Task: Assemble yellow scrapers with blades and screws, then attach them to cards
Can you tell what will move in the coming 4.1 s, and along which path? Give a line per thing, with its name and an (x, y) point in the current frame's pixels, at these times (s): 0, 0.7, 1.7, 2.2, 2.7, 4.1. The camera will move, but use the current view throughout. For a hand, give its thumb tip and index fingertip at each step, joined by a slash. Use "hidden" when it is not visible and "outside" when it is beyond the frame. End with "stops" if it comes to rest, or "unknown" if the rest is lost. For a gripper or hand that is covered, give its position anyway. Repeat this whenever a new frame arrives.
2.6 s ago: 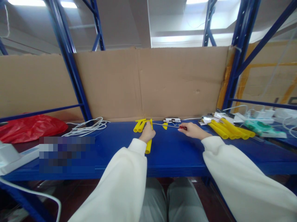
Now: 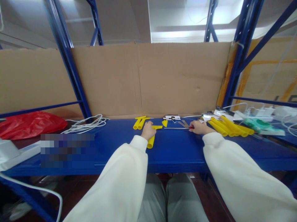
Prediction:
red-handled screwdriver: (188, 128) (189, 128) (195, 129) stops
black and white packaging card: (173, 117) (173, 117) (172, 117) (173, 117) (173, 109) (157, 113)
left hand: (153, 130)/(153, 124) (154, 128)/(153, 122) (153, 127)/(154, 122) (154, 126)/(154, 122) (153, 126)/(153, 122) (151, 118)/(148, 117)
right hand: (190, 129)/(190, 129) (190, 127)/(189, 128) (174, 119)/(173, 118) (173, 120)/(174, 118) (178, 112)/(178, 109) (164, 118)/(164, 110)

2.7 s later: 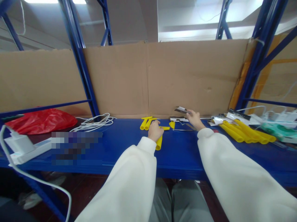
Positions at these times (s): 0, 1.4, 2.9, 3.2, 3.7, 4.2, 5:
yellow scraper with blade: (160, 138) (160, 137) (160, 137) (160, 137) (160, 135) (154, 123) (151, 124)
black and white packaging card: (181, 110) (166, 114) (170, 118) (172, 113) (175, 114) (174, 113) (176, 123)
left hand: (160, 127)/(161, 123) (159, 119)/(156, 117) unknown
right hand: (187, 113)/(187, 110) (173, 120)/(172, 111) (177, 117)/(179, 118) (180, 114)/(181, 116) (181, 113)/(184, 117) (182, 112)/(185, 116) (180, 114)/(187, 120)

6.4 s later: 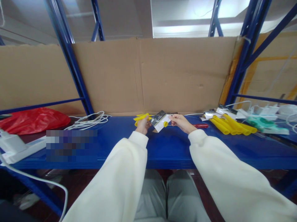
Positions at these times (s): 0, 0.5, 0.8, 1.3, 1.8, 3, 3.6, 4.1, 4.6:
yellow scraper with blade: (150, 120) (162, 123) (161, 123) (166, 126) (171, 128) (174, 129) (169, 129) stops
left hand: (149, 115)/(148, 115) (156, 115)/(155, 114) (153, 114)/(153, 113) (153, 112)/(155, 111) (162, 119)/(160, 117) (162, 119)/(160, 119) (152, 119)/(151, 116) stops
right hand: (168, 116)/(173, 121) (166, 115)/(172, 120) (166, 115)/(172, 119) (168, 114)/(173, 118) (170, 114)/(173, 118) (169, 117)/(172, 116) (162, 128)/(164, 122) (166, 129)/(156, 125) (167, 129)/(157, 125)

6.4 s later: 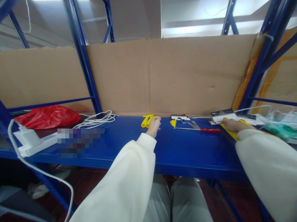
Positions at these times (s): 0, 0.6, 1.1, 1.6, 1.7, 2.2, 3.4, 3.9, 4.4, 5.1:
yellow scraper handle: (145, 121) (145, 121) (145, 121) (144, 122) (147, 118) (145, 120) (140, 107) (152, 106) (155, 107) (158, 116)
left hand: (160, 119)/(162, 118) (161, 119)/(162, 119) (166, 127)/(167, 128) (155, 124)/(155, 120) (151, 124)/(148, 120) (149, 121)/(146, 120) (154, 115)/(150, 113) (156, 117)/(152, 112) (155, 112)/(155, 109) (160, 119)/(159, 116)

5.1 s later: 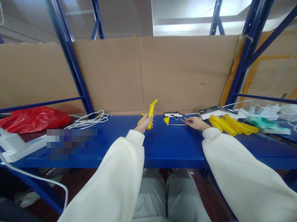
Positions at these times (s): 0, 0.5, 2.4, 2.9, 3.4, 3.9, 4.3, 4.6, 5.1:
yellow scraper handle: (151, 113) (156, 122) (150, 128) stops
metal scraper blade: (182, 121) (182, 121) hidden (177, 115) (167, 122) (166, 122) (166, 124) (166, 124) (168, 125)
left hand: (154, 116)/(152, 114) (152, 126)/(152, 123) (155, 129)/(158, 123) (159, 128)/(162, 122) (159, 127)/(162, 121) (158, 127)/(162, 121) (159, 127)/(163, 121) (159, 128)/(163, 119) (160, 129)/(166, 124)

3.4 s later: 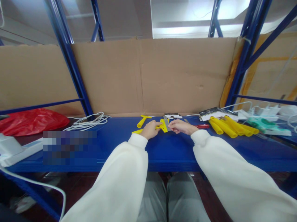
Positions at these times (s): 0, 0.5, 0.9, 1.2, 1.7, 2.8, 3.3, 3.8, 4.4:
metal scraper blade: (167, 123) (166, 124) (166, 125) (166, 126) (168, 127) (172, 130) (169, 128) (167, 127) (167, 126)
left hand: (159, 128)/(162, 123) (158, 128)/(162, 123) (159, 129)/(163, 123) (159, 129)/(163, 121) (161, 131)/(166, 126) (164, 133)/(170, 128) (161, 131)/(167, 127) (161, 130)/(166, 127) (161, 129)/(166, 125)

